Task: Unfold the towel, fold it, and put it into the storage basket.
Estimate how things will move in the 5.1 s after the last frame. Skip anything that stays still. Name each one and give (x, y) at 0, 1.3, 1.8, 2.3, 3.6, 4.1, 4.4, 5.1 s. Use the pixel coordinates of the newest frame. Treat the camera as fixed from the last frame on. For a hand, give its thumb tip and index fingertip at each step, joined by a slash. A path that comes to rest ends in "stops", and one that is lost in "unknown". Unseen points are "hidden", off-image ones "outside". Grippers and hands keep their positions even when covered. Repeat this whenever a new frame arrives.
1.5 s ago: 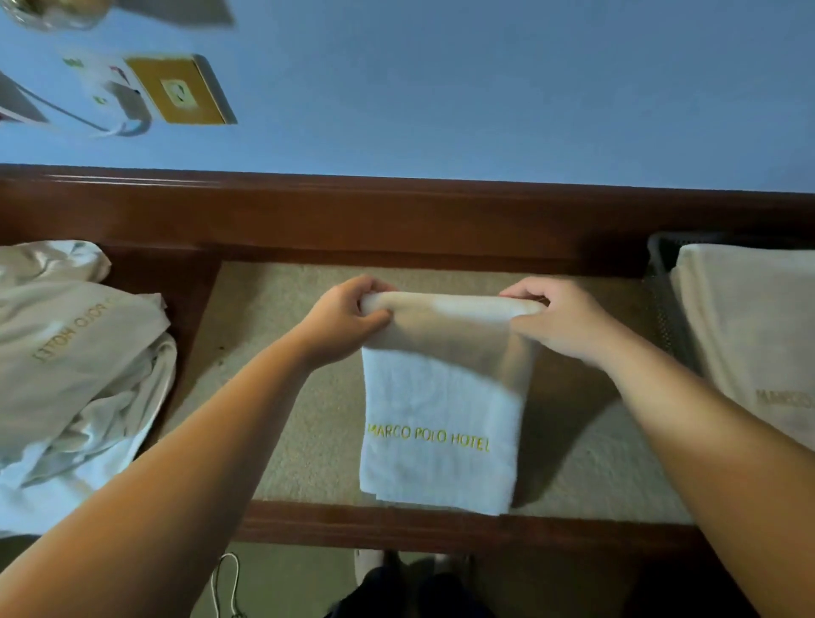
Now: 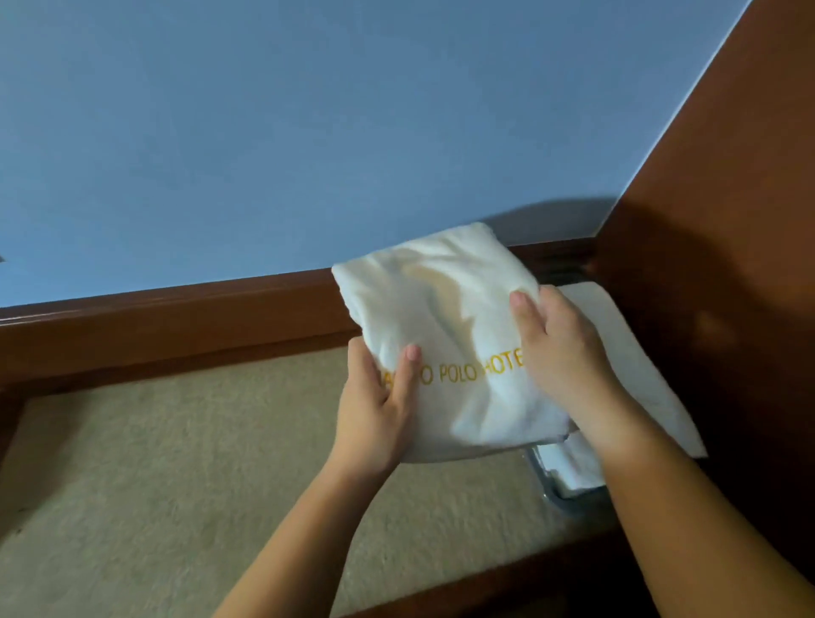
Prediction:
white hotel towel with gold lettering: (456, 344) (683, 355) (509, 401) stops
left hand: (412, 349)/(394, 357) (591, 367)/(536, 293) (549, 357)/(508, 302) (168, 447)/(80, 406) outside outside unknown
right hand: (518, 293)/(532, 325) (575, 330)/(580, 296) (565, 334)/(568, 304) (226, 401)/(210, 326) outside outside unknown

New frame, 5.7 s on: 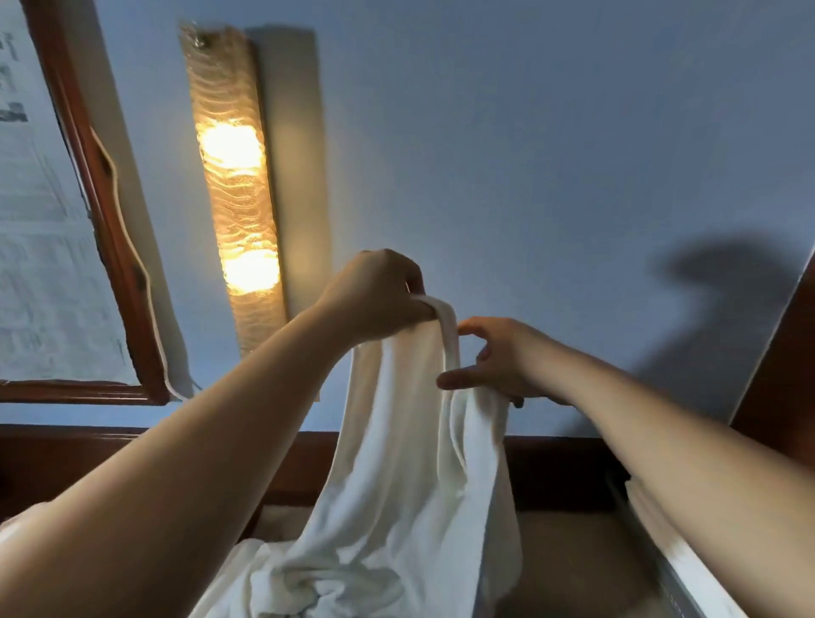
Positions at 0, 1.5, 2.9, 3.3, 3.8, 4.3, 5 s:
white hotel towel with gold lettering: (414, 484) (514, 525) (504, 476) (488, 509) (494, 544) (479, 536) (493, 555)
left hand: (432, 303)/(415, 303) (408, 468)/(393, 460) (479, 366)/(459, 361) (416, 436)/(411, 442) (340, 456)/(348, 446) (450, 396)/(439, 393) (347, 498)/(340, 490)
right hand: (437, 376)/(447, 340) (567, 353)/(569, 361) (496, 374)/(504, 375) (526, 345)/(509, 342) (610, 380)/(594, 375) (484, 396)/(494, 411) (585, 381)/(599, 386)

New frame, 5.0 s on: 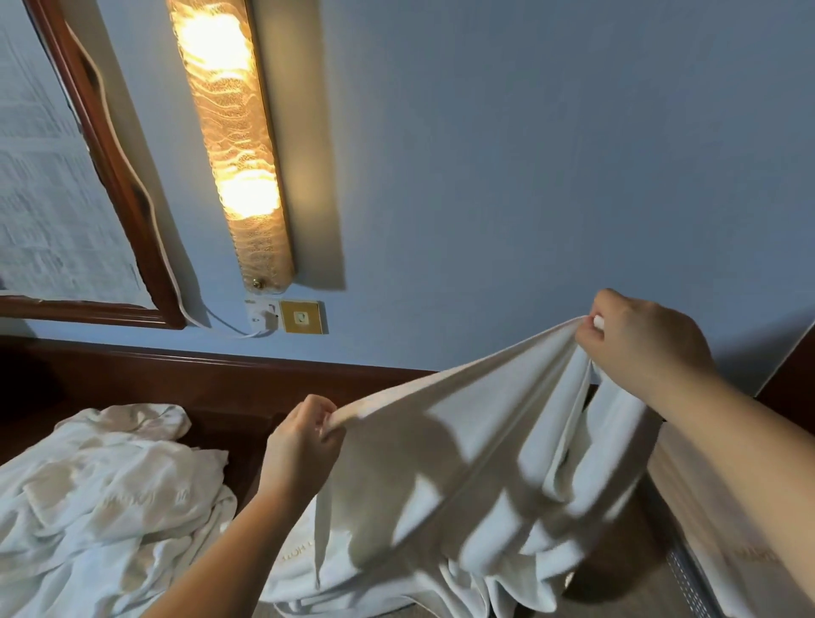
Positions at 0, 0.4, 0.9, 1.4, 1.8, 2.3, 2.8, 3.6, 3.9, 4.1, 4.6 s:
white hotel towel with gold lettering: (465, 491) (445, 493) (438, 436) (425, 373) (431, 365) (433, 385) (439, 439) (460, 364) (470, 350) (469, 357) (467, 468)
left hand: (339, 424)/(332, 417) (408, 341)/(426, 330) (367, 329)/(352, 337) (304, 212)/(307, 213) (323, 172)/(324, 182) (335, 184)/(340, 190) (400, 239)/(402, 249) (372, 104)/(369, 117) (362, 87)/(361, 98) (377, 88)/(376, 108) (455, 302)/(438, 327)
right hand: (599, 323)/(615, 329) (447, 412)/(462, 366) (477, 287)/(487, 297) (515, 211)/(532, 228) (539, 207)/(557, 229) (551, 241)/(557, 255) (507, 327)/(488, 315) (595, 141)/(586, 143) (598, 129)/(584, 129) (585, 148)/(575, 148) (519, 354)/(511, 356)

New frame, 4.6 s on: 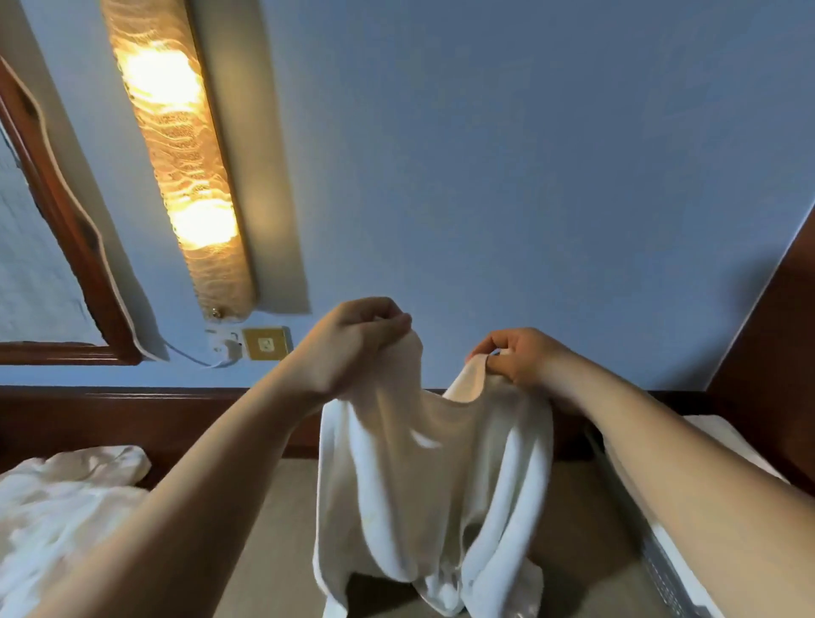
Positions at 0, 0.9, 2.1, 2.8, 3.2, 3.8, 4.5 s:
white hotel towel with gold lettering: (433, 484) (436, 517) (437, 496) (431, 457) (437, 403) (418, 358) (458, 401)
left hand: (410, 319)/(394, 346) (364, 389)/(390, 396) (445, 406)/(442, 395) (454, 330)/(453, 332) (435, 224)/(438, 218) (426, 135)/(425, 132) (356, 189)/(355, 191)
right hand: (479, 365)/(471, 368) (531, 394)/(511, 394) (472, 401)/(464, 395) (433, 380)/(440, 381) (468, 258)/(476, 274) (428, 296)/(435, 306) (502, 369)/(494, 368)

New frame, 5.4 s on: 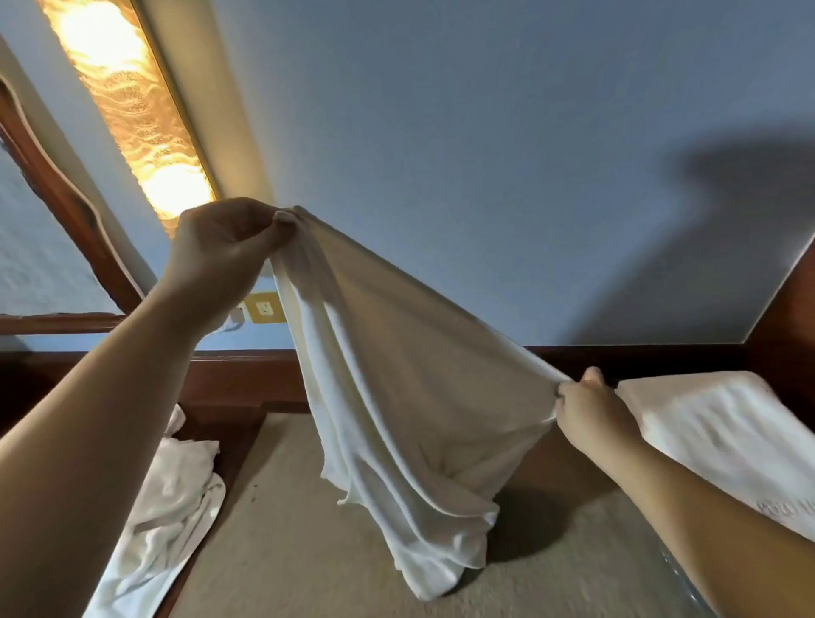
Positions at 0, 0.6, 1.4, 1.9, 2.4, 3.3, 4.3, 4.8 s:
white hotel towel with gold lettering: (407, 395) (402, 434) (388, 422) (336, 483) (375, 468) (497, 456) (458, 424) (464, 386)
left hand: (289, 216)/(293, 214) (215, 297)/(220, 308) (157, 266)/(163, 280) (308, 273)/(310, 278) (388, 291)/(374, 280) (534, 311)/(549, 314) (552, 220)/(569, 231) (463, 59)/(487, 66)
right hand: (562, 395)/(570, 397) (617, 383)/(630, 357) (706, 363)/(687, 368) (492, 404)/(499, 372) (412, 331)/(413, 344) (551, 285)/(537, 303) (493, 326)/(518, 322) (473, 281)/(492, 277)

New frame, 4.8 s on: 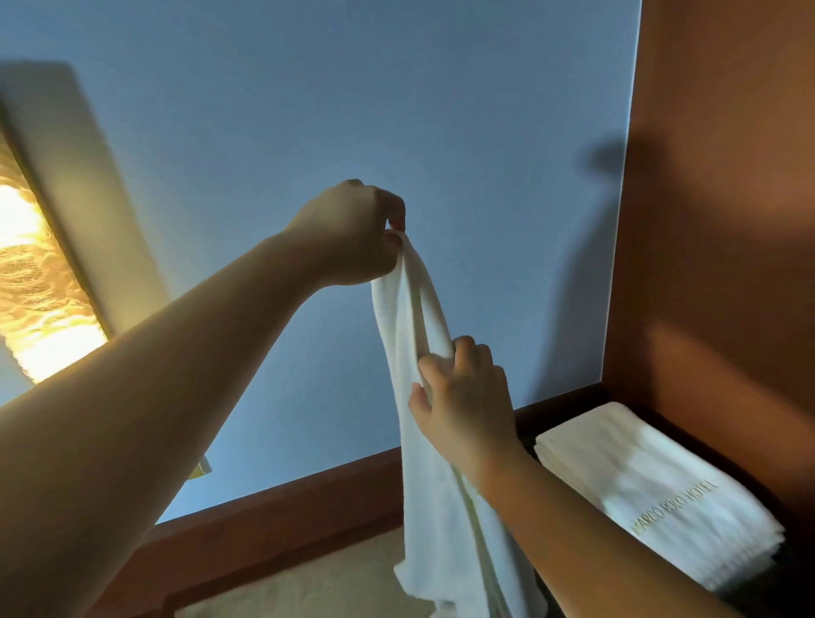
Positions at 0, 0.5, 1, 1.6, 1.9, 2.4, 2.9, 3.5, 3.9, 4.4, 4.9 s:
white hotel towel with gold lettering: (446, 478) (419, 454) (438, 467) (416, 463) (407, 465) (421, 484) (427, 598) outside outside outside outside
left hand: (392, 233)/(406, 234) (386, 240)/(396, 242) (364, 265)/(373, 265) (386, 264)/(393, 265) (379, 272)/(389, 272) (292, 347)/(308, 331) (261, 571)/(279, 543) outside/(314, 596) outside/(106, 599) outside outside
right hand: (423, 384)/(437, 377) (443, 372)/(421, 371) (465, 381)/(451, 358) (433, 390)/(420, 388) (395, 413)/(411, 419) (465, 396)/(493, 408) (460, 522)/(455, 527) outside (510, 501)/(496, 490) (555, 513)/(613, 512) outside

